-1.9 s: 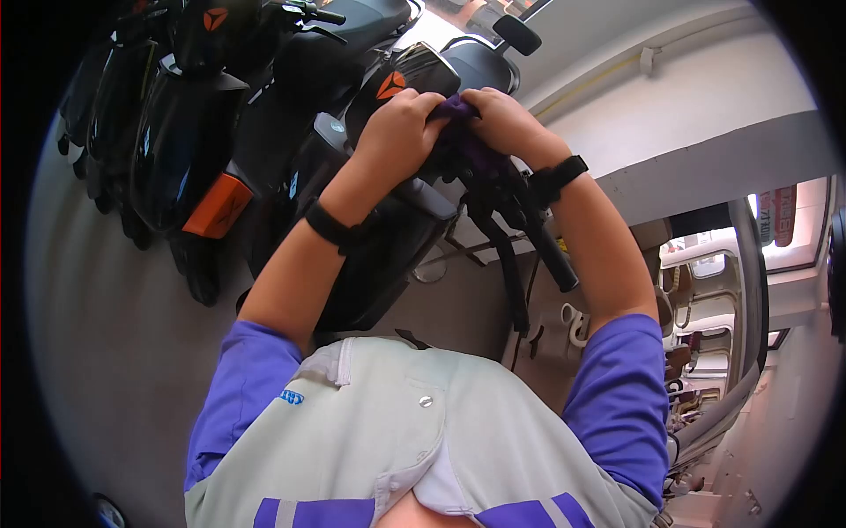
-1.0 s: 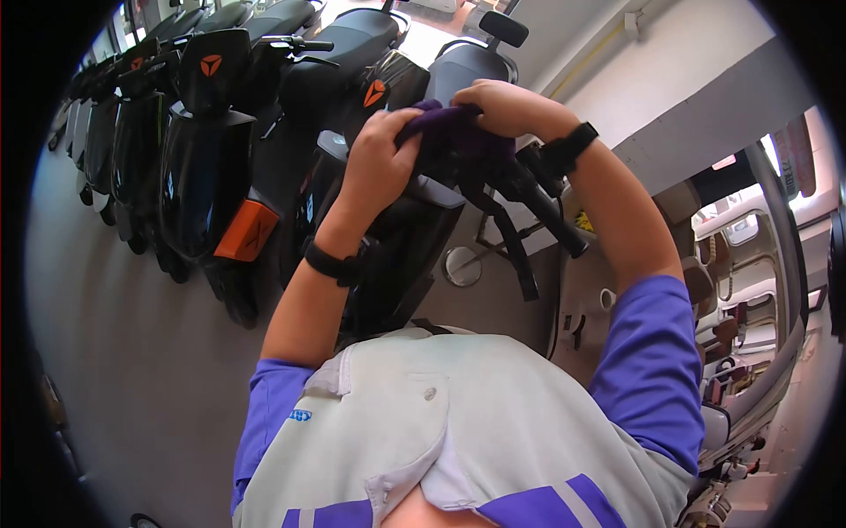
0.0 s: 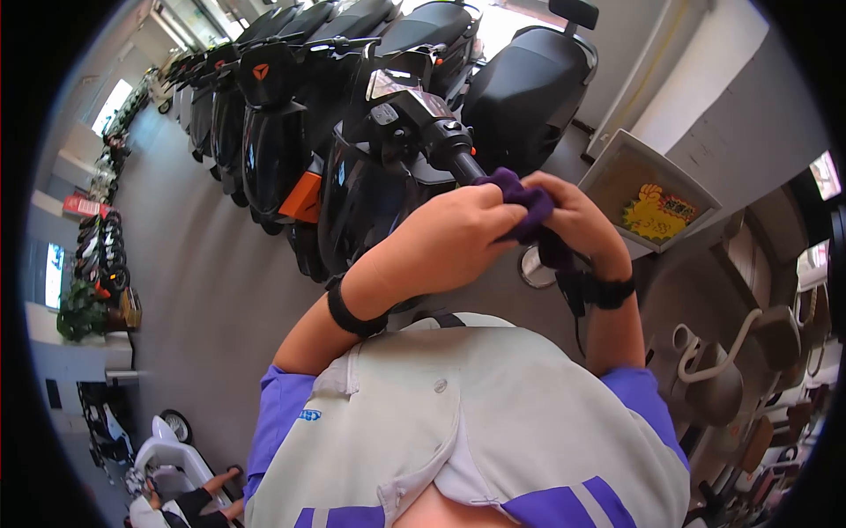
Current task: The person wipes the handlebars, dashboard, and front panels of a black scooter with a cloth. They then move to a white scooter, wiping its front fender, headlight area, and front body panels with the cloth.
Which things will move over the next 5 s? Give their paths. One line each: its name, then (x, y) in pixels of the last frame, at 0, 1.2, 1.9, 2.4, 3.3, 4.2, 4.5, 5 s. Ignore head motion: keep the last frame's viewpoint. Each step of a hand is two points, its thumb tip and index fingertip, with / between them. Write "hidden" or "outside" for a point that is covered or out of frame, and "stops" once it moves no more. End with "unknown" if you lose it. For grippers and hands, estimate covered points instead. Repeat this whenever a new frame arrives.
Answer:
purple cleaning cloth: (525, 206) (442, 170) (374, 197) (338, 206) (387, 183) (377, 176) (374, 205) (326, 199)
left hand: (502, 243)/(522, 212) (419, 217)/(424, 190) (362, 215)/(358, 193) (346, 202)/(337, 186) (361, 182)/(363, 163) (359, 184)/(361, 158) (370, 223)/(373, 197) (321, 207)/(320, 186)
right hand: (527, 207)/(515, 193) (475, 180)/(452, 154) (393, 211)/(371, 190) (332, 237)/(322, 197) (400, 192)/(407, 179) (399, 176)/(389, 161) (396, 225)/(386, 215) (335, 221)/(326, 200)

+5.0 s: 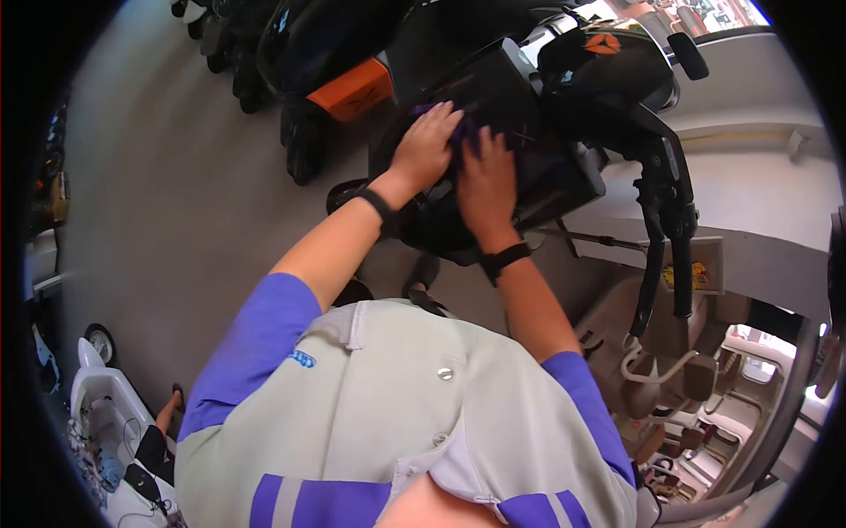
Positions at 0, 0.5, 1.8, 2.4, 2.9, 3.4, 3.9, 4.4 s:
purple cleaning cloth: (463, 135) (490, 86) (486, 79) (458, 85) (410, 122) (434, 176) (462, 211) (531, 229)
left hand: (445, 140)/(460, 112) (462, 108)/(477, 91) (473, 90)/(474, 54) (450, 86)/(445, 68) (405, 106)/(411, 91) (431, 178)/(438, 143) (436, 230)/(458, 210) (498, 248)/(520, 232)
right hand: (466, 170)/(468, 139) (512, 146)/(530, 117) (483, 129)/(488, 99) (453, 119)/(450, 94) (419, 150)/(416, 131) (461, 225)/(458, 208) (461, 246)/(486, 238) (516, 249)/(545, 243)

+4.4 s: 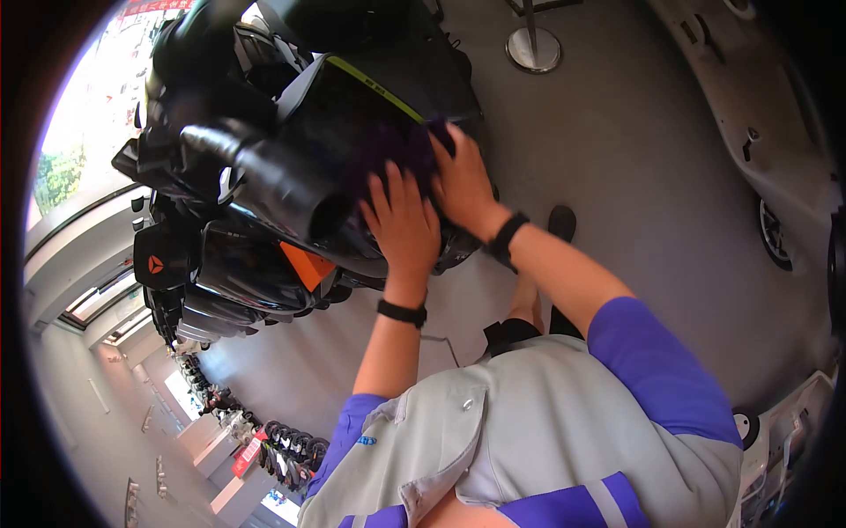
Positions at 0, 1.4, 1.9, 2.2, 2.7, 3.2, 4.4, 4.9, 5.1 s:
purple cleaning cloth: (407, 153) (442, 147) (405, 223) (273, 224) (359, 273) (289, 249) (184, 177) (216, 230) (212, 211)
left hand: (427, 204)/(406, 172) (448, 212)/(439, 168) (403, 273)/(401, 252) (290, 254)/(269, 243) (383, 297)/(379, 292) (322, 266)/(306, 256) (218, 201)/(211, 195) (254, 237)/(234, 227) (232, 223)/(229, 216)
right hand: (441, 170)/(432, 130) (453, 167)/(442, 127) (417, 246)/(403, 213) (298, 228)/(260, 211) (373, 289)/(359, 285) (295, 259)/(278, 252) (205, 199)/(201, 185) (223, 246)/(206, 243) (218, 220)/(215, 209)

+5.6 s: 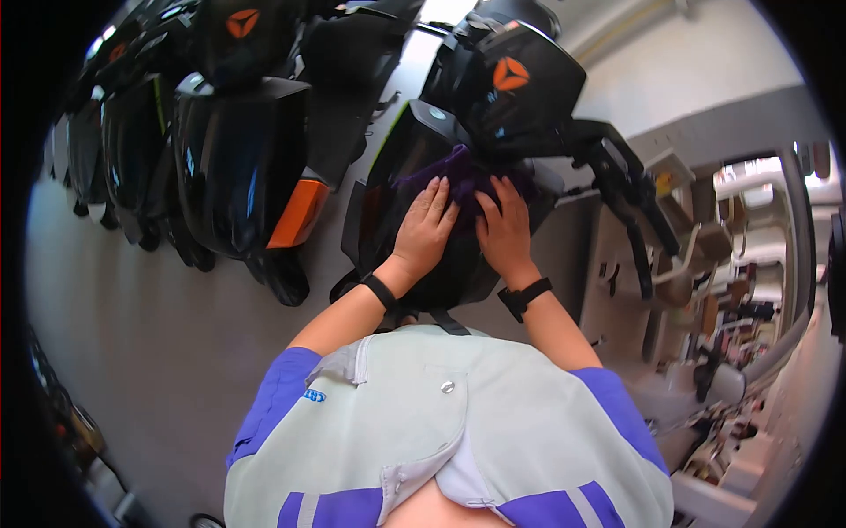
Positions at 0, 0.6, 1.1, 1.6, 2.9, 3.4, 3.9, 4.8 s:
purple cleaning cloth: (465, 178) (503, 211) (646, 216) (659, 226) (591, 188) (566, 164) (543, 105) (575, 117)
left hand: (444, 221)/(450, 203) (484, 256)/(497, 236) (632, 222)/(633, 210) (644, 233)/(645, 218) (585, 216)/(581, 202) (579, 194)/(576, 180) (570, 138)/(563, 120) (574, 182)/(567, 165)
right hand: (482, 217)/(479, 193) (519, 242)/(516, 226) (653, 222)/(663, 208) (683, 233)/(679, 223) (597, 170)/(591, 154) (563, 148)/(554, 141) (527, 93)/(523, 81) (584, 97)/(573, 89)

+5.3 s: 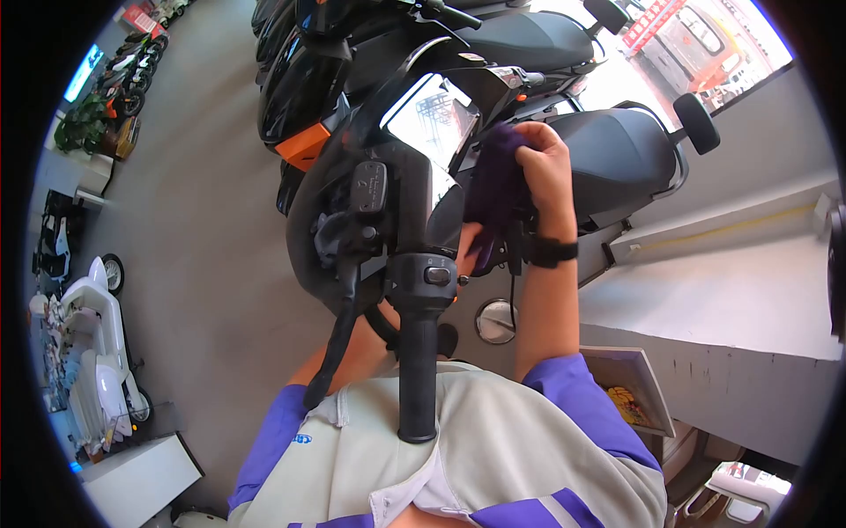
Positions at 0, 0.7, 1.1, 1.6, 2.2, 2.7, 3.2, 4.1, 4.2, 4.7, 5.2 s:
purple cleaning cloth: (494, 182) (436, 228) (452, 279) (366, 300) (362, 305) (324, 292) (299, 246) (282, 143) (281, 102) (277, 69) (291, 59)
left hand: (434, 270)/(434, 243) (397, 295)/(399, 275) (416, 293)/(419, 276) (327, 285)/(338, 274) (330, 303)/(332, 289) (298, 284)/(304, 271) (289, 263)/(296, 252) (262, 153)/(267, 154) (253, 117)/(260, 115) (255, 87)/(263, 91) (274, 63)/(281, 68)
right hand: (515, 151)/(508, 128) (430, 242)/(441, 217) (483, 247)/(496, 233) (400, 298)/(421, 298) (385, 304)/(403, 301) (344, 289)/(367, 287) (295, 261)/(290, 237) (294, 141)/(305, 135) (298, 96)/(310, 94) (292, 54)/(301, 51) (312, 39)/(327, 38)

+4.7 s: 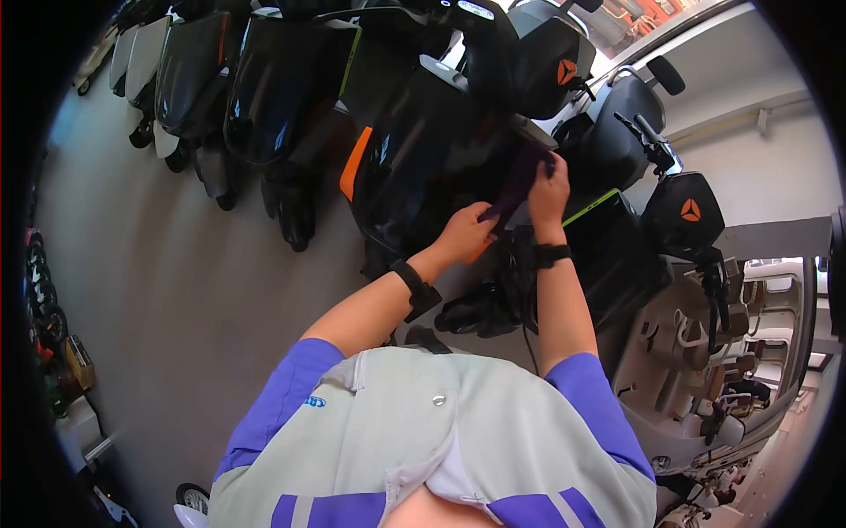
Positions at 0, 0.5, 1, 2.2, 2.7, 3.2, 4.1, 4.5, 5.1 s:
purple cleaning cloth: (521, 182) (517, 160) (562, 138) (484, 28) (489, 27) (453, 16) outside outside outside
left hand: (497, 215)/(500, 216) (502, 172)/(502, 175) (557, 163)/(551, 156) (457, 69)/(466, 55) (466, 61)/(472, 46) (415, 54)/(425, 38) (318, 42)/(323, 23) outside outside
right hand: (542, 161)/(547, 153) (538, 130)/(545, 125) (573, 118)/(573, 112) (500, 3)/outside outside (489, 1)/outside outside outside outside

